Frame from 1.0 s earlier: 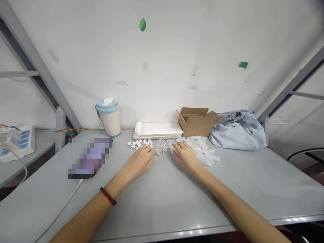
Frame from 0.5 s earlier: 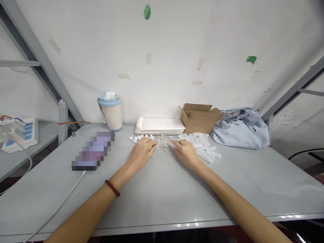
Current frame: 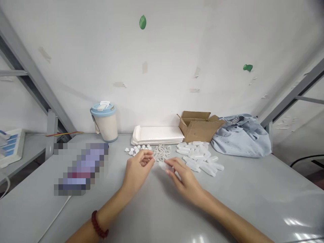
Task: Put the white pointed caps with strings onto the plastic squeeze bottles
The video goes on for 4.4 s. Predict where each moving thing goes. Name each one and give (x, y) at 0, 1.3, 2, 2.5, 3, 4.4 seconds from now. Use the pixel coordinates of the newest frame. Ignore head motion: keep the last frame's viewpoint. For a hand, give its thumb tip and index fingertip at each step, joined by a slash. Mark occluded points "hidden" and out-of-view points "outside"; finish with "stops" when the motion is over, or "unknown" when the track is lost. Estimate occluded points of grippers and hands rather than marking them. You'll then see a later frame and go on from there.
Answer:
translucent plastic squeeze bottle: (165, 166) (169, 169) (169, 168) (168, 168) (167, 168) (162, 178)
thin white cap string with ring: (153, 159) (162, 161) (161, 162) (162, 163) (162, 163) hidden
left hand: (153, 158)/(153, 156) (162, 165)/(164, 167) (166, 165)/(169, 166) (166, 167)/(173, 168) (160, 164)/(163, 170) (158, 182)/(164, 171)
right hand: (169, 170)/(163, 164) (170, 177)/(165, 165) (170, 177)/(165, 162) (169, 176)/(165, 165) (168, 173)/(165, 166) (164, 178)/(164, 174)

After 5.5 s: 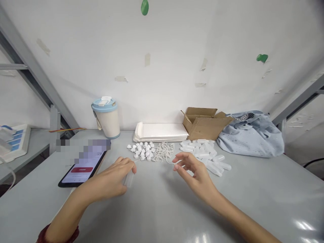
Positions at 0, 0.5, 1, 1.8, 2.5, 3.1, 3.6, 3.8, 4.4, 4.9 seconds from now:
translucent plastic squeeze bottle: hidden hidden hidden (194, 163) (170, 171) (170, 172) (171, 171) (172, 170) (168, 173) (141, 179)
thin white cap string with ring: hidden hidden hidden (156, 156) (160, 167) (165, 166) (167, 161) (168, 160) (155, 162) (145, 163)
left hand: (119, 186)/(134, 177) (130, 183)/(139, 175) (149, 171)/(157, 163) (150, 169)/(158, 158) (158, 170)/(161, 168) (160, 173)/(167, 175) (159, 179)/(170, 177) (160, 181)/(171, 179) (166, 182)/(172, 168) (134, 183)/(146, 170)
right hand: (176, 165)/(175, 159) (181, 160)/(180, 155) (191, 156)/(186, 155) (197, 165)/(189, 160) (171, 174)/(174, 171) (169, 179)/(166, 161) (170, 176)/(167, 165) (171, 173)/(170, 163) (168, 177)/(167, 168) (170, 175)/(168, 168)

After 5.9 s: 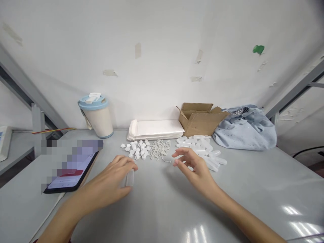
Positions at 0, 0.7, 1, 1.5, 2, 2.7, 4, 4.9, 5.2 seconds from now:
translucent plastic squeeze bottle: hidden hidden hidden hidden hidden (195, 148) (165, 179) (165, 174) (162, 178)
thin white cap string with ring: hidden (166, 160) (160, 167) (160, 175) (153, 167) (151, 167) (157, 166) (160, 162) hidden
left hand: (125, 183)/(137, 174) (150, 174)/(155, 173) (150, 172)/(156, 163) (154, 178)/(158, 183) (151, 172)/(153, 178) (151, 169)/(152, 176) (158, 177)/(163, 178) (162, 182)/(165, 174) (161, 186)/(166, 176)
right hand: (176, 160)/(175, 154) (171, 169)/(166, 170) (170, 171)/(162, 169) (170, 177)/(164, 170) (201, 150)/(190, 147) (198, 151)/(190, 146) (166, 187)/(160, 173) (164, 179)/(161, 170) (160, 179)/(159, 174)

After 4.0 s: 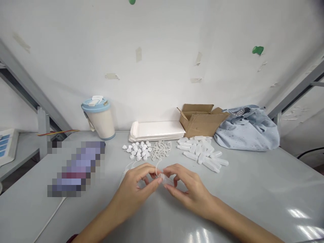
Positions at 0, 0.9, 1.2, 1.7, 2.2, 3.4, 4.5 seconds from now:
translucent plastic squeeze bottle: (166, 180) (166, 176) (163, 179) (140, 178) (138, 178) hidden hidden
translucent plastic squeeze bottle: hidden hidden hidden hidden hidden (190, 155) (170, 171)
left hand: (160, 178)/(164, 179) (163, 183)/(166, 175) (162, 186)/(167, 177) (137, 182)/(146, 172) (132, 182)/(143, 173) (157, 167)/(156, 164) (150, 166)/(153, 166)
right hand: (167, 187)/(161, 174) (165, 180)/(162, 171) (161, 180)/(160, 175) (162, 181)/(160, 175) (165, 177)/(164, 172) (195, 158)/(188, 154) (171, 174)/(167, 161)

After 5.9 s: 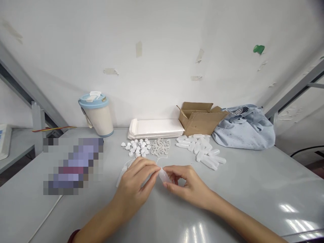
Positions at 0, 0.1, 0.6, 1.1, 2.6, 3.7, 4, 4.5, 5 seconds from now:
translucent plastic squeeze bottle: (165, 176) (165, 177) (165, 173) (168, 168) (164, 177) (141, 174) (141, 174) (141, 175) hidden
thin white cap string with ring: (160, 160) (162, 160) (160, 160) (166, 156) hidden hidden hidden hidden hidden
left hand: (155, 171)/(163, 173) (156, 171)/(163, 173) (154, 175)/(163, 172) (155, 180)/(168, 177) (163, 182)/(166, 166) (138, 179)/(146, 167) (137, 180)/(147, 166) (136, 181)/(147, 168) (160, 167)/(158, 159)
right hand: (165, 184)/(160, 180) (165, 184)/(159, 177) (166, 181)/(159, 163) (168, 172)/(164, 160) (164, 178)/(163, 169) (165, 176)/(165, 167) (166, 176)/(165, 167) (167, 174)/(166, 165) (181, 158)/(177, 153)

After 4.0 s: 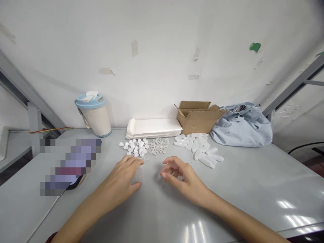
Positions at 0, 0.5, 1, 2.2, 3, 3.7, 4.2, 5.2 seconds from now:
translucent plastic squeeze bottle: hidden hidden hidden (180, 145) (169, 178) (165, 177) (166, 173) (166, 173)
thin white cap string with ring: hidden hidden hidden hidden (153, 166) (157, 161) (160, 160) (160, 159)
left hand: (135, 179)/(145, 165) (133, 181)/(145, 167) (157, 166)/(155, 159) (149, 164)/(153, 151) (150, 169)/(153, 170) (153, 174)/(162, 171) (155, 175)/(165, 164) (155, 177)/(161, 163)
right hand: (163, 174)/(163, 166) (164, 173)/(163, 164) (178, 156)/(174, 152) (183, 152)/(178, 147) (166, 176)/(162, 161) (163, 177)/(156, 164) (166, 169)/(160, 164) (164, 169)/(163, 166)

